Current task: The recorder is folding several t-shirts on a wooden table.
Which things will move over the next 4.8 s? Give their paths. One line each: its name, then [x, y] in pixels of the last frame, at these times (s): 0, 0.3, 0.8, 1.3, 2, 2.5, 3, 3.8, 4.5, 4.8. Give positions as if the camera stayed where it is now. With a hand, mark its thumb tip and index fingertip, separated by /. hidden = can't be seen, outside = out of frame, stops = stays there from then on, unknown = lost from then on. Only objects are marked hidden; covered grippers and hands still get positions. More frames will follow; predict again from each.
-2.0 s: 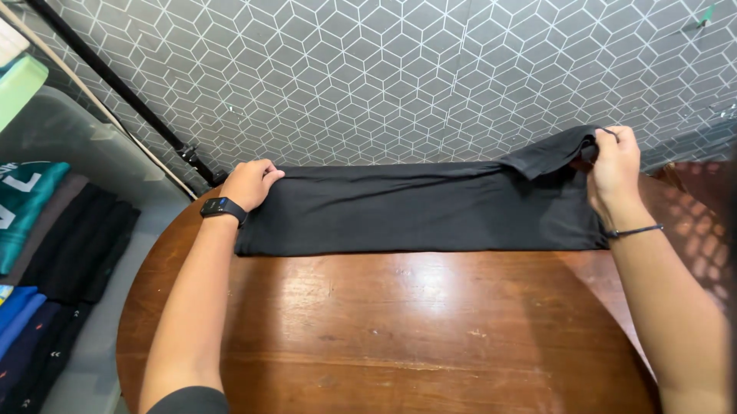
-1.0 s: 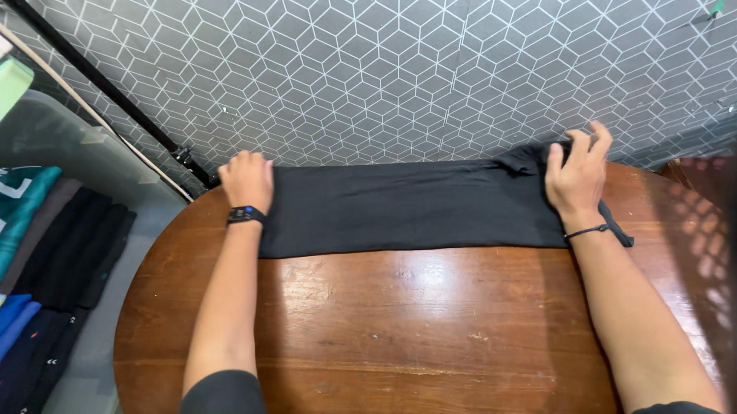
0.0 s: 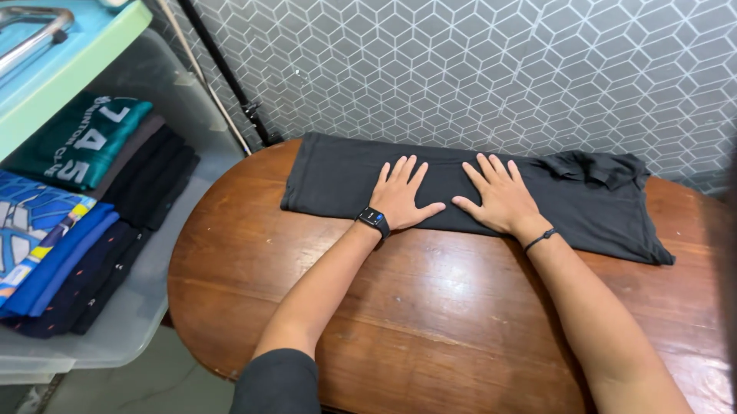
black t-shirt: [455, 187] [455, 187] [455, 187] [455, 187] [455, 187] [455, 187] [455, 187] [476, 198] stops
left hand: [441, 206]/[423, 163] [371, 185]/[361, 156] [343, 188]/[332, 154] [351, 186]/[345, 154] [517, 221]/[524, 194] [576, 211]/[572, 205] [563, 212]/[569, 195] [574, 191]/[581, 186] [563, 210]/[570, 201] [571, 208]/[567, 201]
right hand: [456, 201]/[468, 163] [456, 200]/[468, 162] [523, 196]/[530, 184] [609, 216]/[621, 201] [609, 215]/[623, 210] [605, 214]/[626, 198] [611, 214]/[632, 192] [675, 211]/[682, 192] [644, 227]/[641, 211] [634, 233]/[636, 216]

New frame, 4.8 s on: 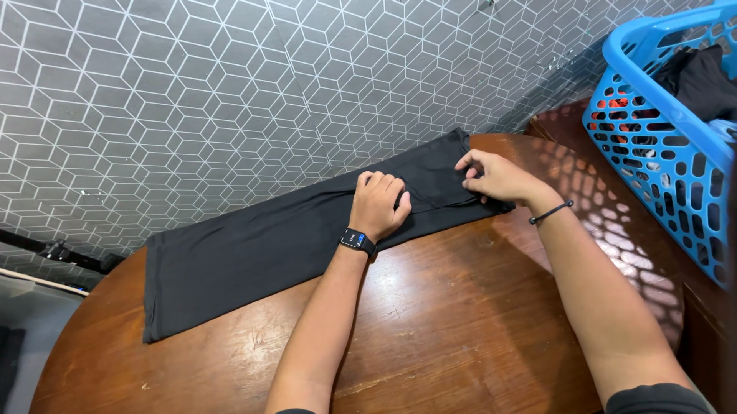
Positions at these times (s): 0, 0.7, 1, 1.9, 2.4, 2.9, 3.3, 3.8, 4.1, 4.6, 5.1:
black t-shirt: [326, 228] [327, 231] [327, 231] [327, 231] [314, 234] [304, 237] [299, 240] [324, 232] [330, 225] [373, 207] [412, 196]
left hand: [406, 196]/[400, 192] [400, 208]/[401, 172] [401, 208]/[401, 173] [141, 283]/[129, 283] [157, 269]/[146, 285] [154, 263]/[137, 282] [161, 265]/[139, 271] [209, 242]/[202, 235] [205, 234]/[210, 214] [259, 245]/[251, 236] [325, 224]/[319, 223]
right hand: [466, 187]/[460, 173] [422, 197]/[431, 160] [415, 193]/[418, 158] [411, 202]/[410, 170] [408, 201]/[405, 168] [409, 197]/[406, 177] [364, 207]/[357, 193] [219, 234]/[216, 247] [236, 218]/[232, 222] [371, 171]/[370, 172] [454, 167]/[472, 143]

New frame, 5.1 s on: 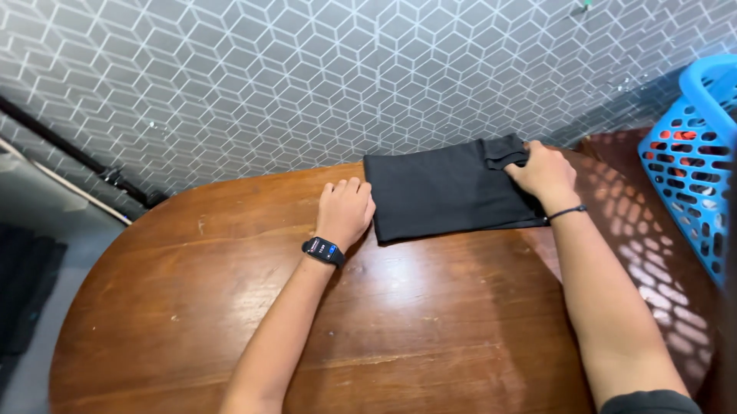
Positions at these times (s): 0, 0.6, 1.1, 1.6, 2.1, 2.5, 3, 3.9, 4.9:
black t-shirt: [451, 191] [453, 192] [452, 188] [419, 201] [405, 197] [404, 200] [395, 213] [392, 222] [392, 222]
left hand: [370, 200]/[364, 198] [383, 197]/[379, 174] [375, 188]/[363, 196] [332, 188]/[320, 197] [316, 170]/[311, 177] [341, 263]/[332, 247] [329, 256]/[324, 255] [373, 199]/[366, 195] [391, 207]/[384, 179]
right hand: [505, 168]/[528, 148] [522, 144]/[536, 152] [508, 142]/[523, 124] [471, 176]/[462, 152] [465, 176]/[463, 142] [477, 237]/[476, 217] [490, 237]/[482, 227] [435, 193]/[433, 172] [400, 207]/[396, 181]

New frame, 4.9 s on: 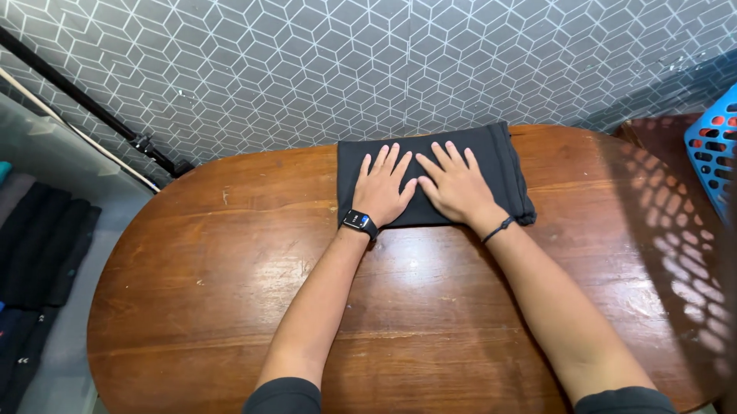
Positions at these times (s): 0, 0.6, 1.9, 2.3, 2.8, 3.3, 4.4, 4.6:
black t-shirt: [430, 178] [430, 178] [430, 178] [430, 178] [403, 198] [415, 191] [470, 166] [480, 172]
left hand: [412, 181]/[407, 152] [409, 180]/[403, 149] [355, 179]/[338, 149] [354, 178]/[338, 150] [333, 177]/[317, 185] [328, 190]/[316, 194] [507, 151]/[493, 151] [481, 165]/[481, 159]
right hand: [422, 182]/[419, 155] [416, 183]/[413, 157] [399, 193]/[401, 150] [427, 180]/[444, 149] [462, 134]/[425, 151] [467, 131]/[431, 147] [475, 140]/[461, 149] [505, 120]/[460, 133]

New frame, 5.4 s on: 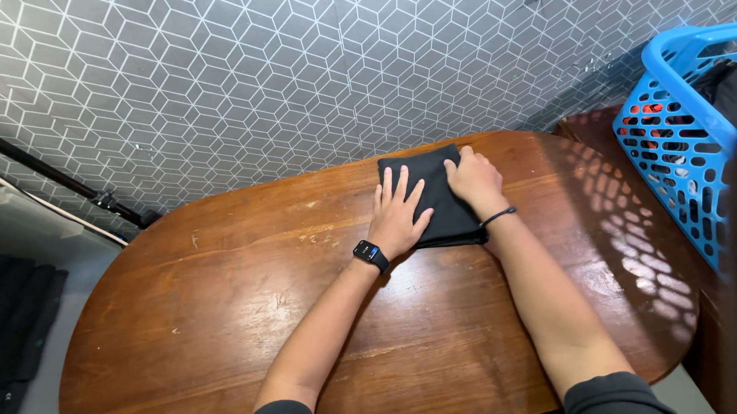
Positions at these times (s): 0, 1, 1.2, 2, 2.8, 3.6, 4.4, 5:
black t-shirt: [435, 198] [420, 189] [419, 191] [402, 205] [397, 206] [397, 206] [397, 206] [384, 243]
left hand: [431, 212]/[422, 182] [387, 178]/[378, 176] [381, 162]/[379, 152] [367, 172]/[353, 161] [406, 204]/[395, 176] [408, 211]/[401, 182] [382, 191]/[371, 163] [369, 194]/[357, 179]
right hand: [447, 162]/[463, 157] [445, 142]/[440, 128] [449, 136]/[434, 136] [418, 178]/[422, 143] [401, 183]/[403, 165] [398, 189]/[398, 169] [405, 188]/[420, 163] [381, 215]/[380, 182]

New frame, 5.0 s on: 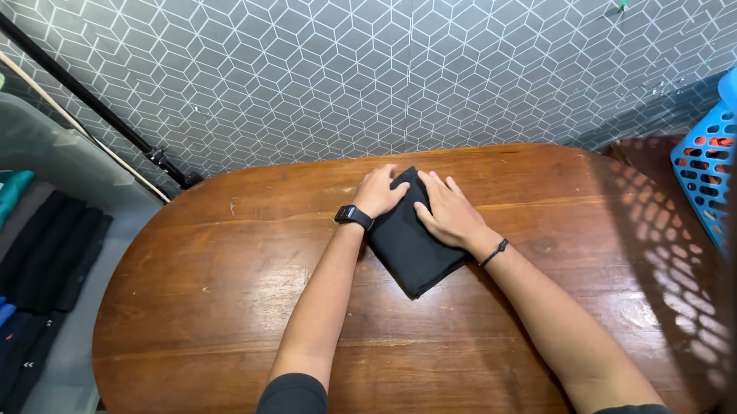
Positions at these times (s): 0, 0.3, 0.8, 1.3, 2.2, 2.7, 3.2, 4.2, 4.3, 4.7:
black t-shirt: [415, 235] [414, 238] [413, 210] [384, 222] [166, 273] outside outside outside stops
left hand: [406, 184]/[395, 167] [409, 182]/[398, 180] [418, 167]/[419, 123] [353, 213]/[352, 144] [110, 301]/[142, 257] outside outside outside outside outside
right hand: [417, 206]/[421, 173] [418, 206]/[429, 161] [443, 219]/[437, 207] [409, 224]/[397, 200] [118, 217]/[100, 176] [231, 199]/[231, 179] [246, 203]/[245, 194] [249, 206]/[247, 199] [251, 205]/[249, 200] [252, 211]/[248, 206]

